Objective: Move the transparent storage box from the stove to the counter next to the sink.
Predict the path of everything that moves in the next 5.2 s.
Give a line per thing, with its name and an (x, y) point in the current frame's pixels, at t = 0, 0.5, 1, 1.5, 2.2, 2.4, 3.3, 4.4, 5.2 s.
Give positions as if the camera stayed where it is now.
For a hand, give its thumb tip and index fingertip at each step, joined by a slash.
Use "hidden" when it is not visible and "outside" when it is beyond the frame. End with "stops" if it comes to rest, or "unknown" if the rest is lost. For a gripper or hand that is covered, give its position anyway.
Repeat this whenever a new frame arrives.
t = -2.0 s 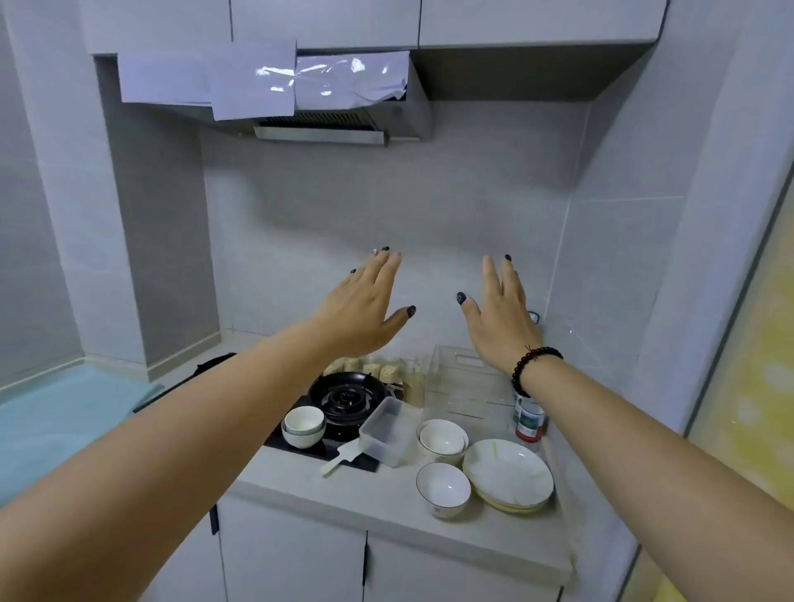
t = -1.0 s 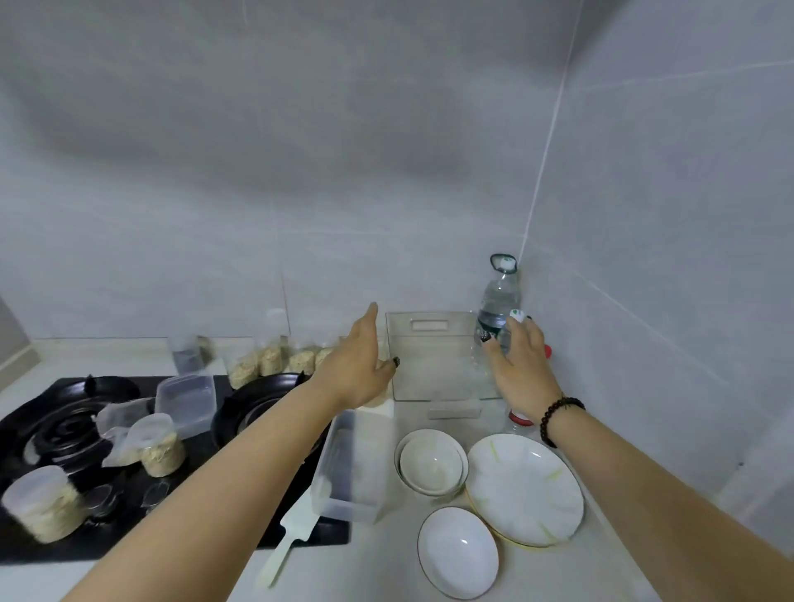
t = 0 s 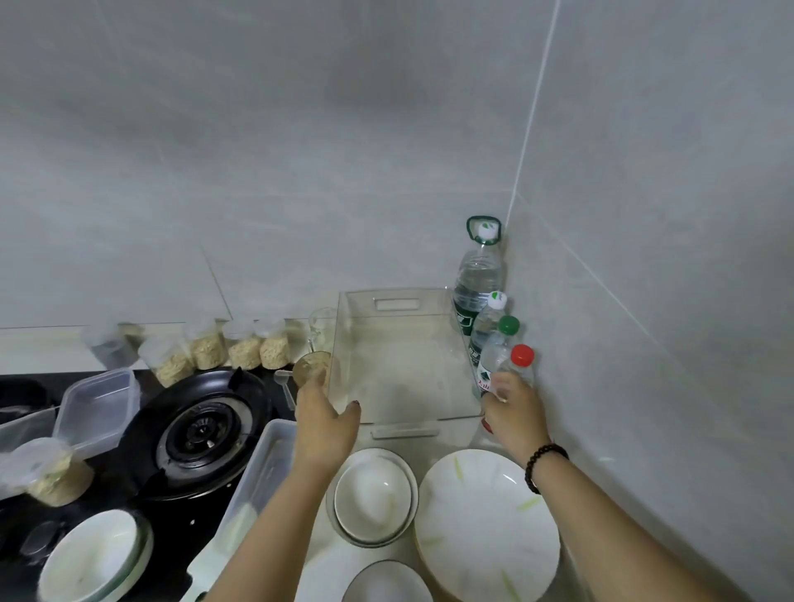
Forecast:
transparent plastic storage box: (401, 364) (405, 365) (403, 361) (405, 347) (389, 323) (375, 338) outside hidden hidden
right hand: (488, 398)/(486, 385) (469, 402)/(470, 398) (482, 399)/(477, 403) (489, 375)/(489, 375) (507, 350)/(506, 351) (498, 359)/(495, 360) outside unknown

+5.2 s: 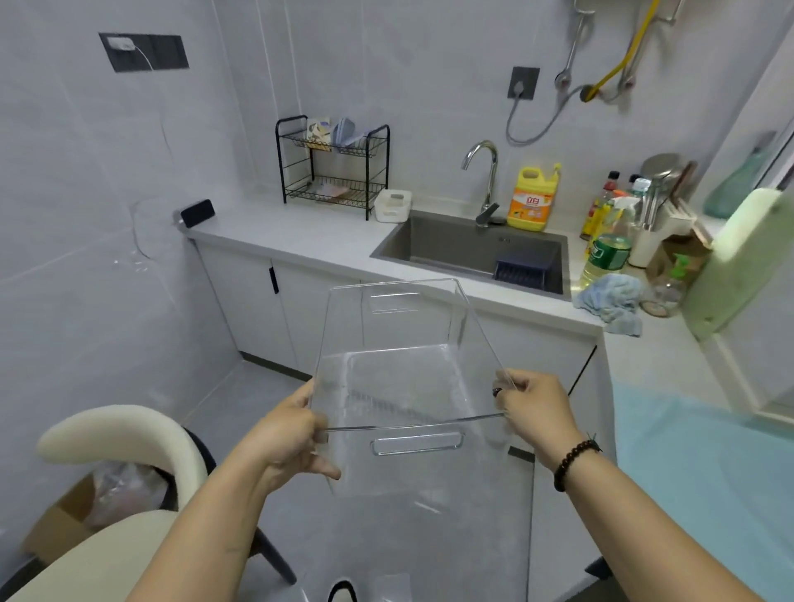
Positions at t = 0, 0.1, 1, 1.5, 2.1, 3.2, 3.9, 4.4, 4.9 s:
transparent plastic storage box: (406, 379) (389, 358) (291, 239) (274, 211) (245, 206) (241, 205) stops
left hand: (331, 437)/(349, 389) (316, 399)/(329, 354) (237, 235)/(243, 206) (232, 198)/(232, 186) (192, 193)/(201, 175) (189, 201)/(187, 196) stops
right hand: (506, 401)/(503, 401) (477, 369)/(470, 368) (337, 226)/(342, 219) (313, 196)/(319, 194) (268, 196)/(269, 195) (235, 205)/(243, 198) stops

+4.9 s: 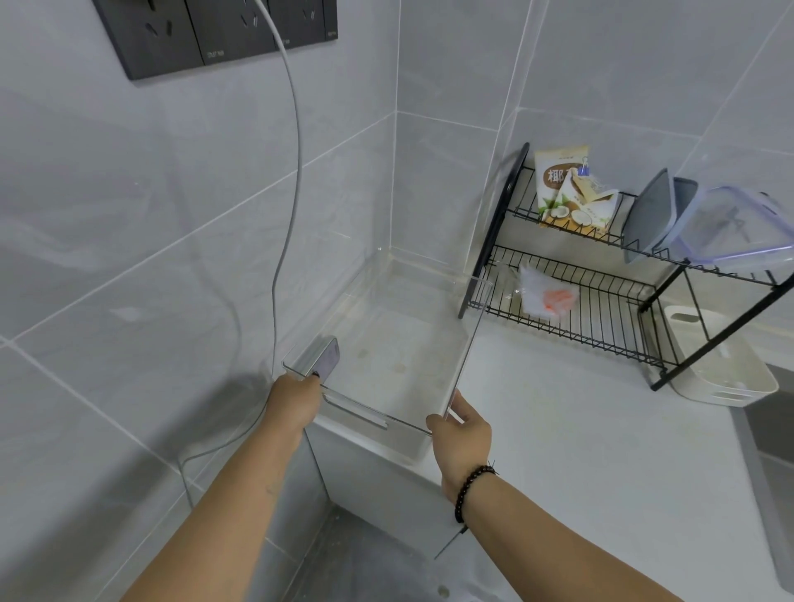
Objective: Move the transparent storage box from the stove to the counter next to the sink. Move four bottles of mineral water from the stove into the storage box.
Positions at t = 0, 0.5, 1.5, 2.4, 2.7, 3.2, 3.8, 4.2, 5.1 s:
left hand: (315, 380)/(318, 388) (360, 370)/(336, 369) outside unknown
right hand: (431, 421)/(447, 391) (445, 407)/(464, 387) outside unknown

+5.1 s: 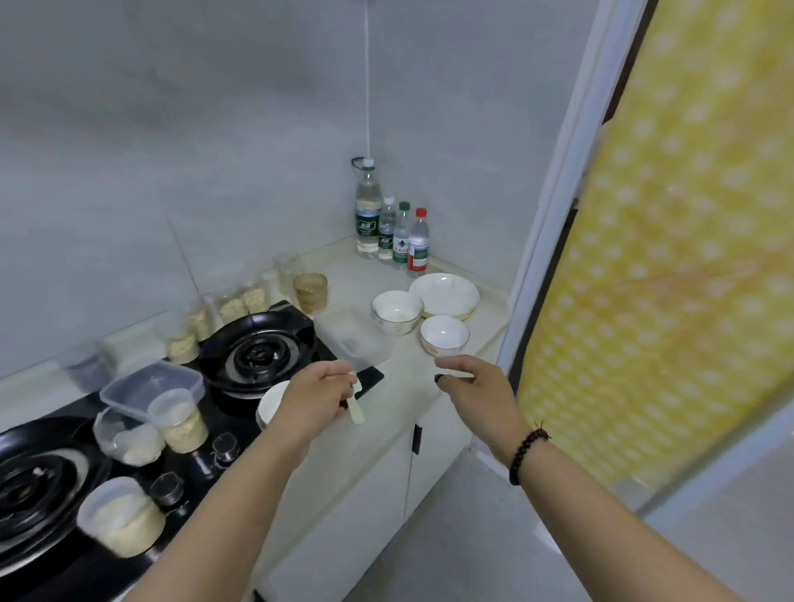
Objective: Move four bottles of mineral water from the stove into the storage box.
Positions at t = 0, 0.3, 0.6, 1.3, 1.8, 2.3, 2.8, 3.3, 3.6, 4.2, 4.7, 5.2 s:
large water bottle with green handle: (367, 211) (367, 211) (367, 211) (367, 211) (367, 211) (368, 210) (368, 208) (362, 227) (362, 222) (359, 243) (369, 236) (356, 242)
left hand: (347, 382)/(354, 368) (379, 310)/(388, 304) (398, 278)/(405, 270) (389, 215)/(391, 208) (362, 187)/(362, 182) (354, 195)/(354, 191) (355, 205)/(355, 200) (352, 221)/(345, 218) (380, 224)/(335, 217) (395, 229)/(366, 223) (402, 202)/(374, 222) (383, 204)/(357, 227)
right hand: (440, 374)/(434, 358) (452, 308)/(447, 299) (457, 271)/(453, 263) (420, 207)/(414, 203) (383, 169)/(385, 169) (354, 178)/(364, 178) (358, 194)/(363, 182) (359, 202)/(359, 191) (362, 181)/(356, 174) (361, 162)/(350, 158) (381, 175)/(383, 175) (384, 209)/(381, 204)

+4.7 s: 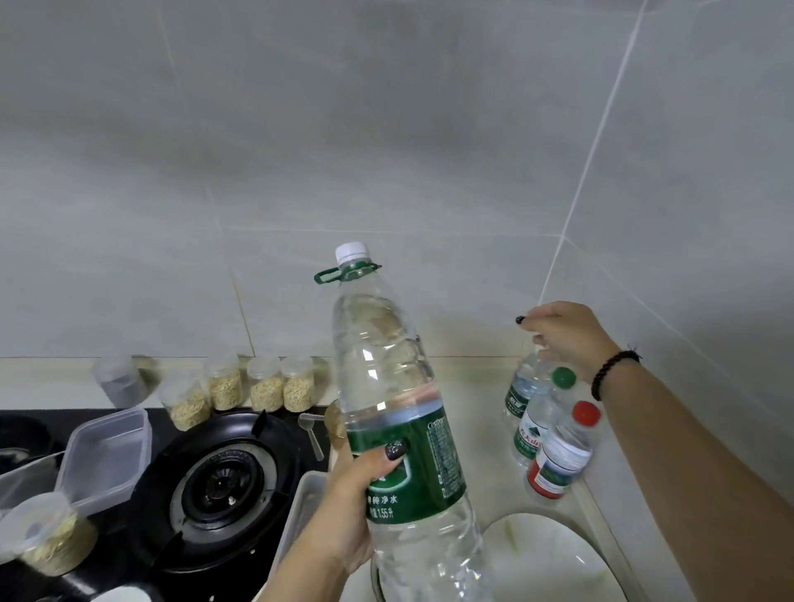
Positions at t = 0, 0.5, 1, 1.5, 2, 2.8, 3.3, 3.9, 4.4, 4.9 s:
large water bottle with green handle: (399, 441) (395, 421) (356, 415) (325, 427) (297, 493) outside hidden hidden hidden hidden
small water bottle with white cap: (526, 385) (522, 386) (499, 360) (430, 356) (385, 383) (163, 572) outside hidden hidden hidden
left hand: (417, 474)/(416, 424) (417, 423)/(404, 402) (363, 427)/(383, 404) (306, 429)/(348, 399) (268, 542)/(323, 467) outside unknown
right hand: (515, 322)/(520, 323) (528, 360)/(532, 345) (514, 327)/(518, 309) (454, 269)/(463, 246) (377, 300)/(400, 262) (157, 573)/(152, 488) outside unknown

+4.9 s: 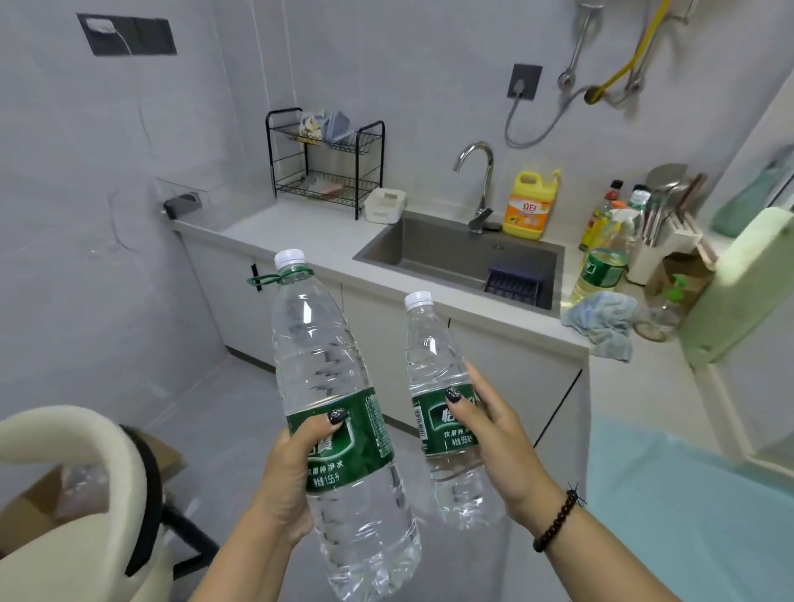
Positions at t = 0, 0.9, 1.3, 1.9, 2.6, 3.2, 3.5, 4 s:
large water bottle with green handle: (341, 432) (205, 240) (198, 203) (149, 172) (183, 137) (216, 128) (218, 125) (218, 118)
small water bottle with white cap: (447, 413) (266, 224) (247, 184) (202, 167) (240, 166) (259, 181) (262, 183) (245, 152)
left hand: (354, 457)/(356, 418) (205, 236)/(223, 257) (208, 198)/(211, 216) (152, 166)/(160, 183) (190, 134)/(192, 142) (220, 128)/(222, 128) (221, 123)/(225, 128) (220, 117)/(225, 123)
right hand: (449, 404)/(457, 358) (265, 225)/(277, 214) (248, 189)/(250, 175) (206, 173)/(208, 163) (237, 180)/(246, 167) (253, 192)/(262, 181) (256, 191)/(264, 184) (255, 129)/(254, 125)

